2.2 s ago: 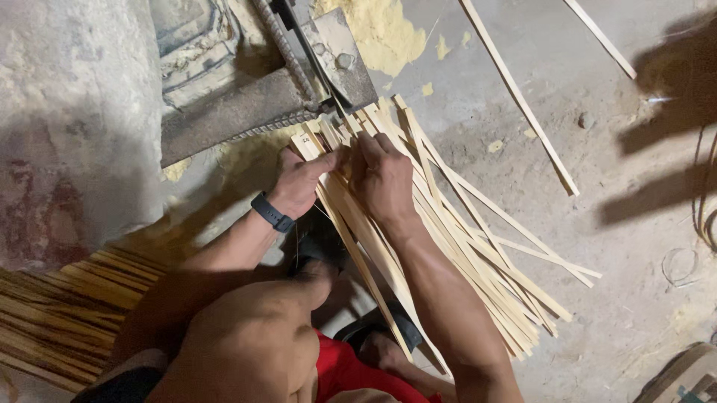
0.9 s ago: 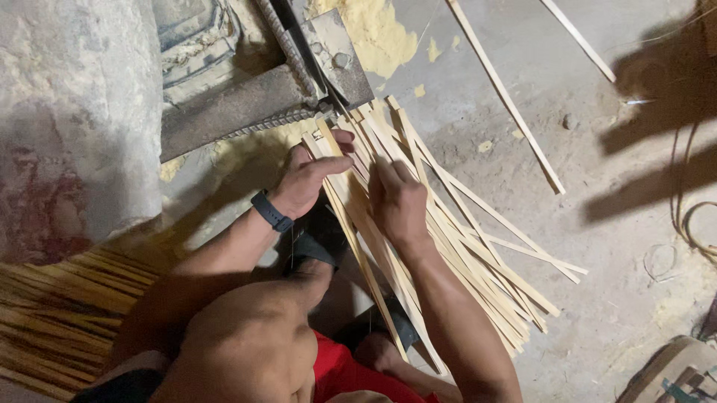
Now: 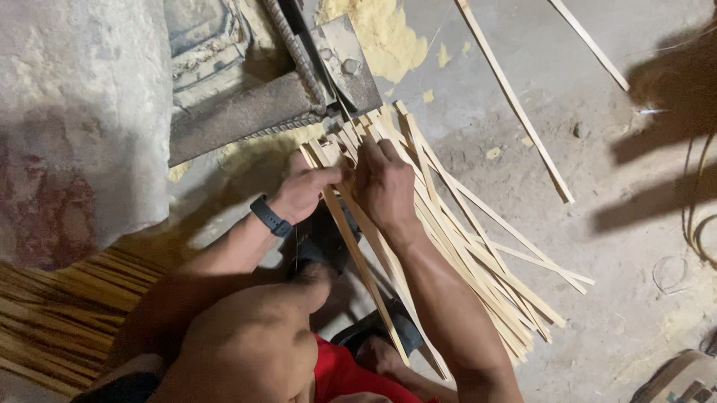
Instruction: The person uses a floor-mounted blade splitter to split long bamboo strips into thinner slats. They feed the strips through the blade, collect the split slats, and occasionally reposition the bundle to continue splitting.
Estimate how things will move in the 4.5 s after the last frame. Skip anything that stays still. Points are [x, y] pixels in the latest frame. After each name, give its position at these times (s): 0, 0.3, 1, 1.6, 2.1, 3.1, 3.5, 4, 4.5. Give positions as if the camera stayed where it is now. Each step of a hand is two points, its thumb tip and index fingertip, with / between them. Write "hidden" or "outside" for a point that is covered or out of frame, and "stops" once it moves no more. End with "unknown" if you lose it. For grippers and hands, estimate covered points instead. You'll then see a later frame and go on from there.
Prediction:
left hand: [340, 175]/[343, 154] [345, 168]/[347, 168] [339, 155]/[341, 148] [344, 175]/[349, 149] [349, 166]/[355, 152] [353, 157]/[359, 152] [338, 178]/[347, 168] [350, 166]/[354, 162] [353, 161]/[357, 157]
right hand: [357, 157]/[362, 154] [387, 183]/[388, 165] [359, 153]/[357, 141] [378, 165]/[375, 162] [387, 202]/[389, 181] [390, 200]/[394, 177] [351, 159]/[358, 150] [403, 198]/[395, 197] [382, 202]/[376, 193]

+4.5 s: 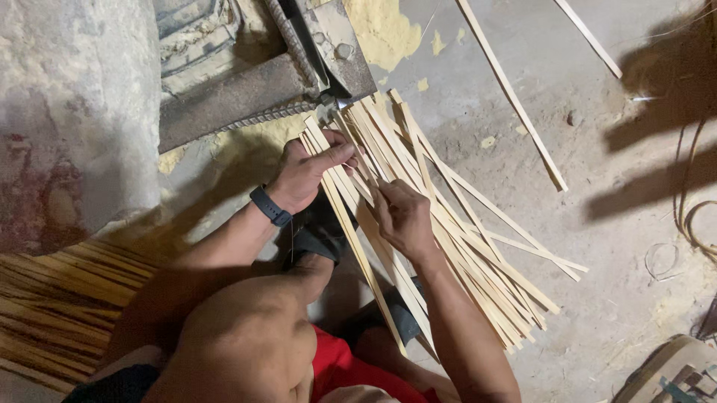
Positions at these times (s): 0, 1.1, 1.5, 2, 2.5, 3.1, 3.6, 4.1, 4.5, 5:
small bunch of bamboo strips: [363, 233] [365, 238] [353, 243] [354, 237] [352, 245] [348, 247] [358, 241] [365, 234] [356, 185] hidden
left hand: [347, 150]/[352, 146] [342, 163]/[347, 144] [337, 150]/[331, 146] [341, 153]/[338, 143] [331, 165]/[335, 152] [336, 157]/[334, 152] [331, 187]/[344, 166] [339, 165]/[340, 157] [336, 157]/[346, 145] [334, 160]/[343, 152]
right hand: [378, 191]/[371, 183] [366, 157]/[365, 144] [377, 167]/[373, 148] [373, 187]/[380, 164] [370, 154]/[369, 144] [397, 187]/[403, 170] [364, 152]/[365, 151] [386, 181]/[392, 160] [372, 164]/[371, 154] [343, 160]/[356, 151]

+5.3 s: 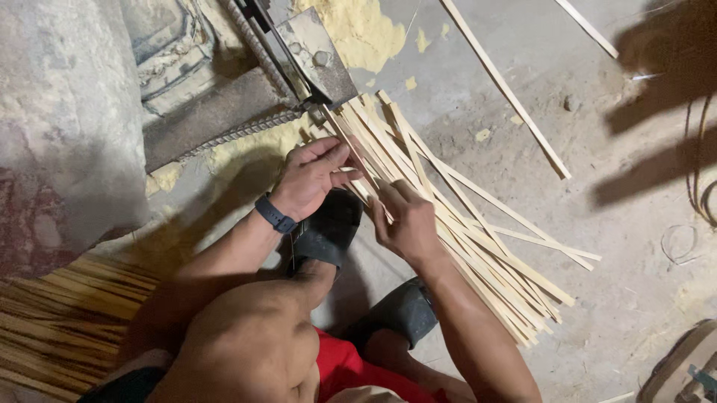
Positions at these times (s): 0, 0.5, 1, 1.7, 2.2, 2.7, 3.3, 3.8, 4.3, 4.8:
large bundle of pale bamboo slats: [446, 224] [446, 224] [446, 224] [446, 224] [442, 253] [433, 263] [458, 282] [534, 194] [498, 200] [408, 272]
left hand: [338, 147]/[351, 142] [318, 148]/[324, 148] [351, 199]/[348, 198] [329, 227]/[324, 216] [388, 258]/[453, 198] [379, 230]/[401, 214] [389, 242]/[422, 221] [515, 236]/[575, 188] [551, 218]/[576, 185] [371, 173]/[377, 139]
right hand: [375, 197]/[378, 177] [339, 159]/[339, 140] [467, 143]/[479, 127] unknown

